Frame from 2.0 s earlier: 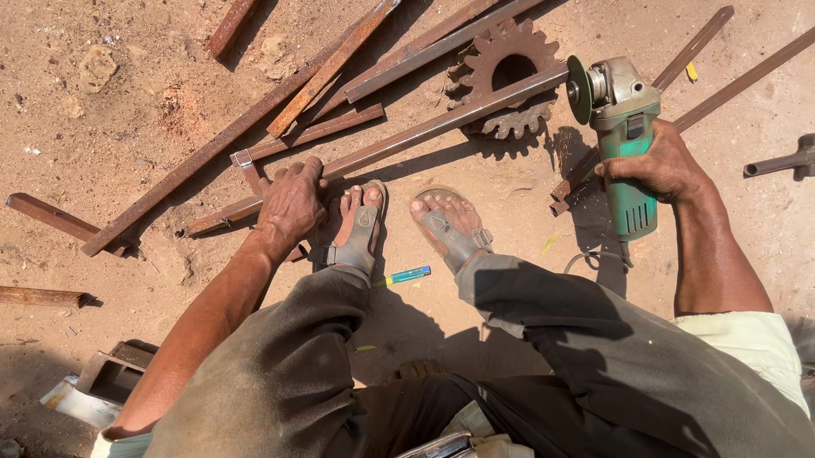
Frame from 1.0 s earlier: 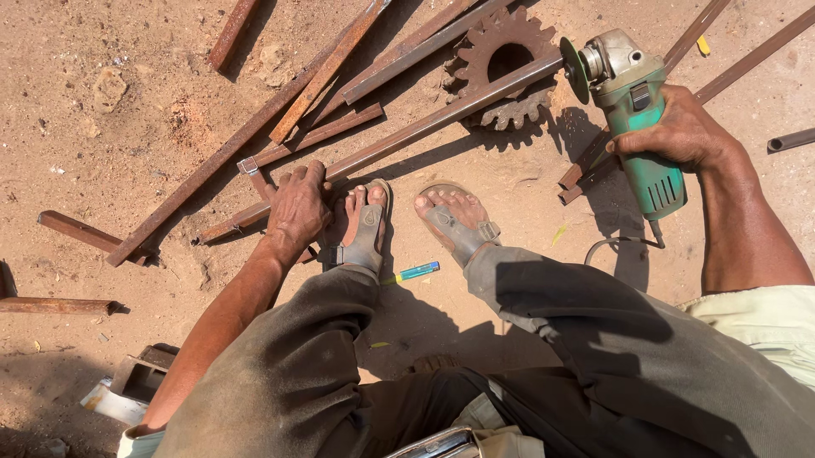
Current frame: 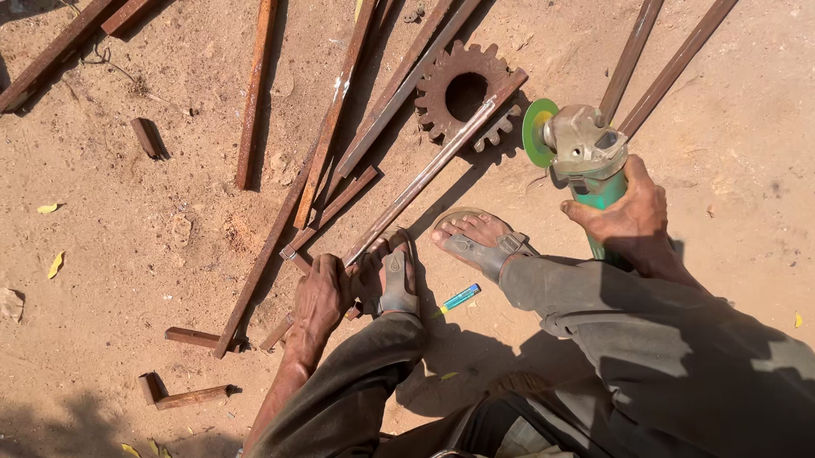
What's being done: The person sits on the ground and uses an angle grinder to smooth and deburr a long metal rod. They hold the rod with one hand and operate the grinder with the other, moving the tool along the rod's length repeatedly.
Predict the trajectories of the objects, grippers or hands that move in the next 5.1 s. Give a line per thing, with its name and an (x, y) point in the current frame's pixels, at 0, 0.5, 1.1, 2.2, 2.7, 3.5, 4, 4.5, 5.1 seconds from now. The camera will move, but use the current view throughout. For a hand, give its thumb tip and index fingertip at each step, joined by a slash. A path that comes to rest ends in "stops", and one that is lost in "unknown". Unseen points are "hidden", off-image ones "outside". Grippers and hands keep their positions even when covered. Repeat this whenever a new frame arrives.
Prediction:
green angle grinder: (593, 172) (557, 165) (574, 138) (573, 156) (557, 163) (567, 169) (561, 177) (612, 161) (615, 148)
long rusty square metal rod: (401, 204) (401, 221) (399, 226) (389, 238) (388, 237) (389, 236) (389, 236) (389, 223) (394, 220)
left hand: (352, 265)/(336, 267) (353, 293)/(346, 261) (361, 292)/(347, 261) (352, 290)/(343, 268) (351, 287)/(342, 268) (345, 294)/(334, 256) (343, 291)/(335, 265) (352, 271)/(330, 273) (356, 271)/(334, 272)
right hand: (565, 208)/(605, 167) (548, 201)/(583, 163) (554, 182)/(600, 134) (555, 196)/(600, 154) (549, 200)/(592, 146) (547, 206)/(594, 161) (545, 208)/(589, 167) (598, 190)/(599, 164) (603, 179)/(602, 151)

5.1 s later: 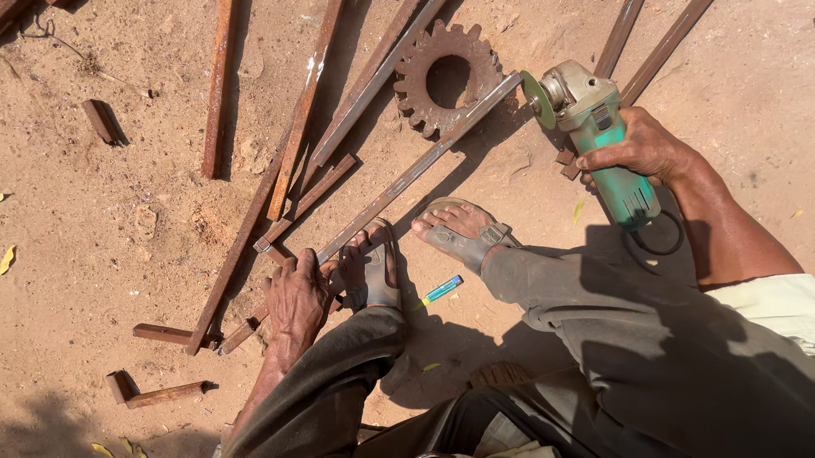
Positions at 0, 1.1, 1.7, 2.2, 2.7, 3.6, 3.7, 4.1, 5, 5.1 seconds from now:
green angle grinder: (599, 135) (601, 118) (557, 146) (536, 151) (518, 180) (535, 151) (510, 178) (550, 130) (613, 141) (657, 141)
long rusty square metal rod: (374, 209) (381, 201) (388, 197) (385, 205) (390, 206) (416, 189) (418, 187) (421, 185) (425, 174) (426, 176)
left hand: (335, 262)/(312, 263) (328, 260)/(313, 257) (336, 269)/(323, 226) (348, 266)/(333, 227) (355, 263)/(340, 233) (371, 266)/(375, 232) (378, 258)/(379, 228) (390, 256)/(377, 235) (372, 271)/(368, 245) (363, 281)/(361, 251)
right hand: (586, 167)/(585, 138) (590, 153)/(586, 120) (538, 186)/(577, 141) (521, 195)/(558, 146) (511, 217)/(539, 158) (523, 196)/(555, 145) (511, 219)/(536, 169) (537, 186)/(568, 123) (583, 189)/(611, 127) (625, 190)/(630, 131)

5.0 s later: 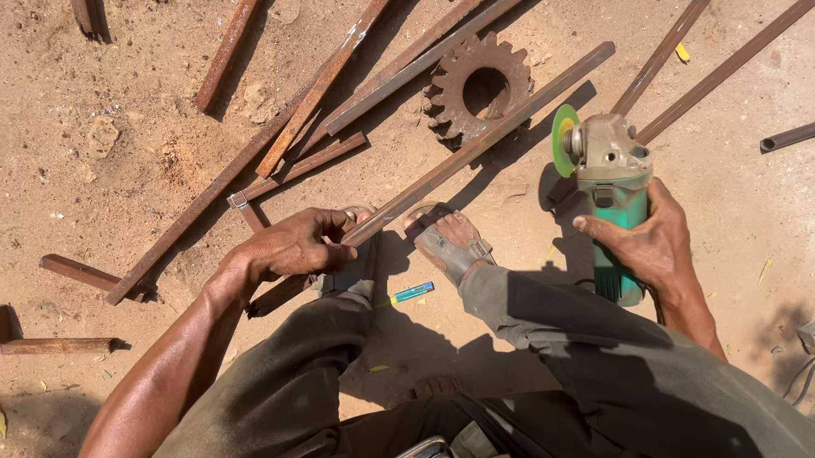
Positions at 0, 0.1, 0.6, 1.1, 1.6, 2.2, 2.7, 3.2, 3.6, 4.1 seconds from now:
green angle grinder: (615, 195) (655, 205) (579, 181) (593, 161) (583, 172) (616, 159) (631, 157) (562, 162) (591, 140) (568, 177)
long rusty square metal rod: (434, 177) (436, 179) (441, 183) (438, 186) (442, 189) (450, 187) (448, 162) (440, 157) (439, 163) (463, 154)
left hand: (358, 258)/(355, 232) (348, 266)/(347, 236) (349, 261)/(335, 261) (355, 256)/(346, 254) (369, 251)/(367, 252) (376, 250)/(360, 268) (346, 235)/(339, 210) (339, 228)/(332, 201) (347, 239)/(344, 208) (375, 241)/(366, 209)
right hand: (580, 230)/(614, 183) (621, 240)/(630, 190) (566, 227)/(599, 173) (575, 213)/(612, 151) (574, 221)/(600, 160) (599, 209)/(635, 151) (607, 206)/(654, 150) (560, 207)/(583, 150) (572, 196)/(611, 130) (544, 227)/(576, 166)

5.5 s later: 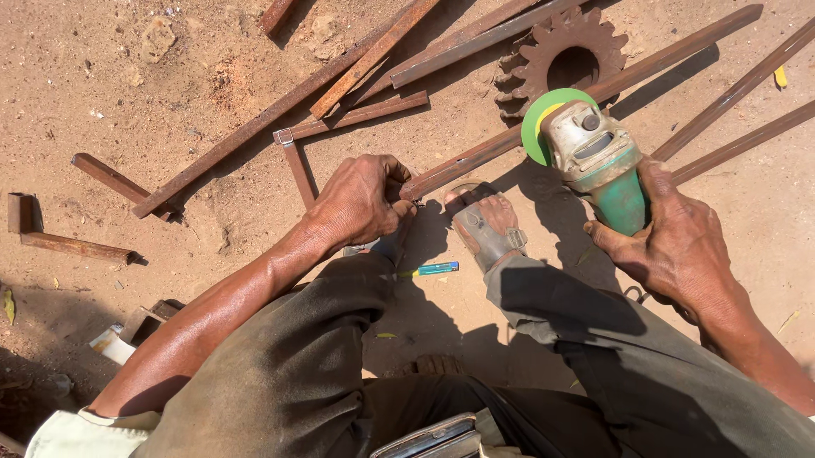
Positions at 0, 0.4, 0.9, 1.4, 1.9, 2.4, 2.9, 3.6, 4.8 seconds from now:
green angle grinder: (607, 178) (624, 169) (605, 180) (582, 195) (585, 204) (599, 220) (591, 224) (634, 198) (665, 168)
long rusty square metal rod: (546, 122) (541, 123) (559, 118) (556, 115) (559, 107) (551, 110) (550, 112) (548, 112) (526, 115)
left hand: (413, 210)/(407, 184) (396, 214)/(419, 186) (449, 196)/(420, 123) (457, 192)/(429, 125) (452, 195)/(423, 133) (462, 189)/(436, 129) (465, 193)/(438, 131) (455, 201)/(428, 139) (407, 204)/(382, 160)
right hand: (583, 233)/(623, 157) (599, 222)/(644, 153) (581, 233)/(619, 166) (569, 244)/(602, 168) (582, 247)/(613, 175) (585, 277)/(603, 203) (581, 281)/(596, 204) (607, 249)/(644, 174) (631, 212)/(672, 140)

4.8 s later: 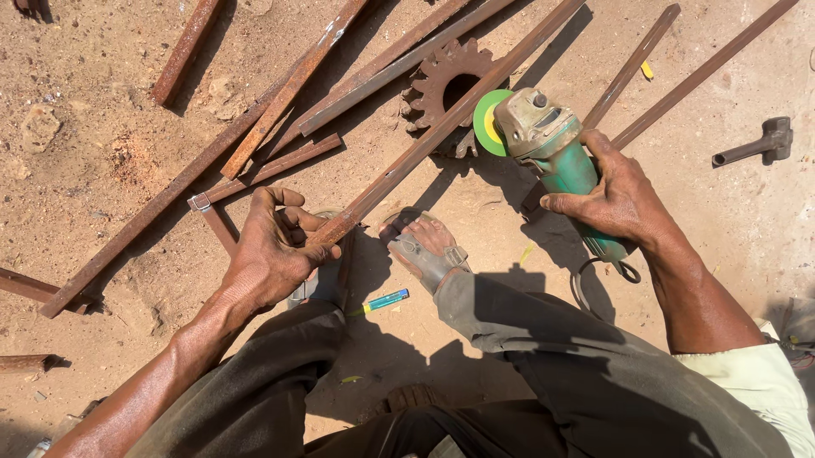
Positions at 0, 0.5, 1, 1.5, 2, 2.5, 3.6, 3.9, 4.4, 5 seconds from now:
green angle grinder: (563, 165) (607, 108) (625, 87) (603, 105) (639, 96) (525, 175) (499, 171) (506, 163) (504, 174) (497, 172)
long rusty square metal rod: (429, 140) (426, 139) (415, 143) (406, 146) (410, 140) (476, 106) stops
left hand: (334, 243)/(302, 205) (313, 254)/(283, 214) (299, 258)/(264, 216) (284, 257)/(254, 212) (274, 261)/(258, 230) (363, 201)/(347, 179) (377, 197)/(363, 185) (382, 199)/(363, 183) (378, 201)/(362, 187) (378, 197)/(358, 174)
right hand: (544, 210)/(564, 140) (580, 147)/(613, 74) (598, 112)/(635, 56) (578, 140)/(615, 70) (607, 114)/(645, 76) (510, 220)/(543, 156) (493, 220)/(519, 147) (500, 211)/(530, 141) (504, 218)/(530, 147) (496, 218)/(517, 147)

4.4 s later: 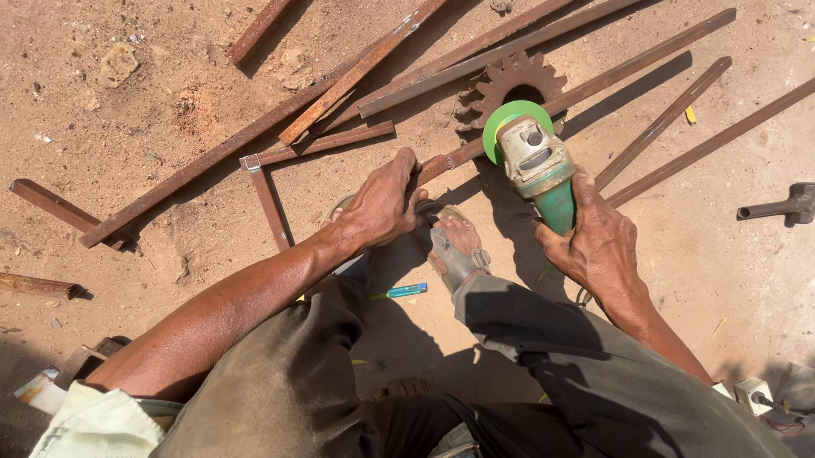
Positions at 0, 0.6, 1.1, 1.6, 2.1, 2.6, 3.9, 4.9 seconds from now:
green angle grinder: (548, 186) (542, 183) (607, 152) (558, 169) (547, 176) (569, 157) (643, 126) (667, 141)
long rusty square metal rod: (535, 116) (537, 112) (527, 113) (532, 112) (530, 114) (524, 119) (514, 120) (497, 113)
left hand: (423, 192)/(412, 175) (424, 188)/(410, 163) (418, 190)/(406, 160) (419, 191)/(412, 168) (422, 193)/(412, 175) (412, 194)/(401, 180) (388, 196)/(379, 185) (354, 203)/(354, 179)
right hand: (540, 228)/(578, 164) (534, 227)/(566, 163) (584, 196)/(634, 137) (555, 218)/(590, 152) (544, 221)/(574, 157) (564, 204)/(597, 142) (618, 170)/(669, 117) (633, 173)/(689, 122)

